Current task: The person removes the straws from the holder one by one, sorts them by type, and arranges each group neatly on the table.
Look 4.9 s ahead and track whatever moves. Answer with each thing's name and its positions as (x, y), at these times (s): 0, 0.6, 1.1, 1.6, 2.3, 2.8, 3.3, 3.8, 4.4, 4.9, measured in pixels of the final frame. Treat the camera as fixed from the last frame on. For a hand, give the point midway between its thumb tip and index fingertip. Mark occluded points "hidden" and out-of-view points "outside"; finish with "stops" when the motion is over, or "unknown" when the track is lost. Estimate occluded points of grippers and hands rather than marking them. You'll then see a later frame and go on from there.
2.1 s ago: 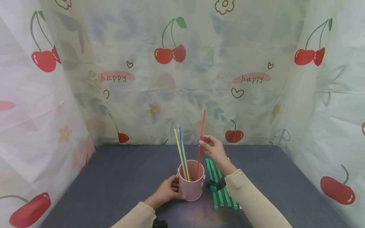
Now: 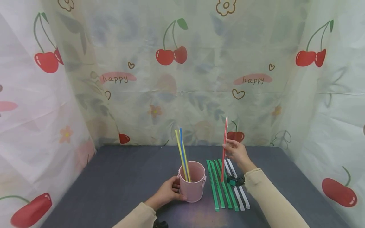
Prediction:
red straw: (225, 150) (227, 157) (232, 163) (235, 166) (239, 167) (241, 169) (244, 173) (244, 177) (245, 180) (245, 181)
right hand: (223, 141) (224, 147) (228, 153) (231, 156) (234, 157) (237, 159) (239, 163) (239, 166) (240, 168) (239, 170)

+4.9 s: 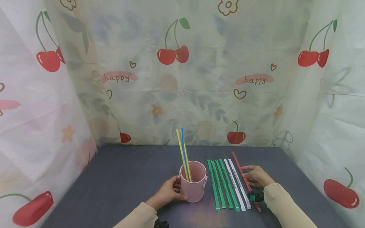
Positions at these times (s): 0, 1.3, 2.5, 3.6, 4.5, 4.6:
right hand: (240, 170) (239, 173) (239, 172) (234, 158) (207, 147) (204, 147)

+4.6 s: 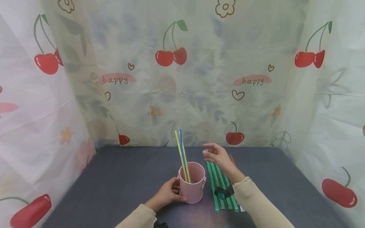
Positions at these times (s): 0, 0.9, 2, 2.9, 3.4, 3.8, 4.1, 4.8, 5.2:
blue straw: (184, 156) (184, 156) (181, 157) (181, 157) (184, 153) (189, 150) (192, 148) (198, 143) (207, 139)
right hand: (203, 148) (185, 152) (182, 159) (182, 161) (184, 157) (187, 152) (191, 147) (198, 140) (207, 134)

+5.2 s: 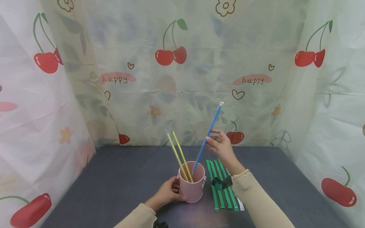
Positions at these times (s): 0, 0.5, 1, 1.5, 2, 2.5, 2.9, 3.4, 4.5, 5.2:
blue straw: (207, 138) (217, 135) (225, 137) (227, 146) (230, 159) (238, 167) (244, 172) (246, 177) (248, 181) (248, 181)
right hand: (207, 134) (218, 129) (226, 129) (227, 136) (229, 150) (235, 156) (241, 161) (243, 165) (243, 171) (243, 171)

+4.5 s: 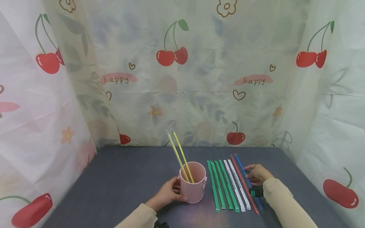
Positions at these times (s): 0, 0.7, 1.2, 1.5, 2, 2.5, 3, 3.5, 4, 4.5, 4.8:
right hand: (244, 172) (244, 172) (244, 172) (244, 171) (244, 171) (244, 171) (244, 170) (243, 167) (227, 152) (213, 144) (203, 144)

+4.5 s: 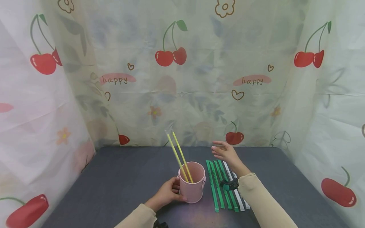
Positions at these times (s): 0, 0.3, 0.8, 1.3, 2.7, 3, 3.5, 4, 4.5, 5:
yellow straw: (183, 157) (183, 157) (183, 157) (183, 157) (188, 154) (192, 151) (196, 148) (200, 144) (208, 138) (219, 134)
right hand: (212, 144) (202, 144) (188, 149) (184, 154) (188, 153) (191, 148) (196, 142) (200, 138) (208, 132) (219, 129)

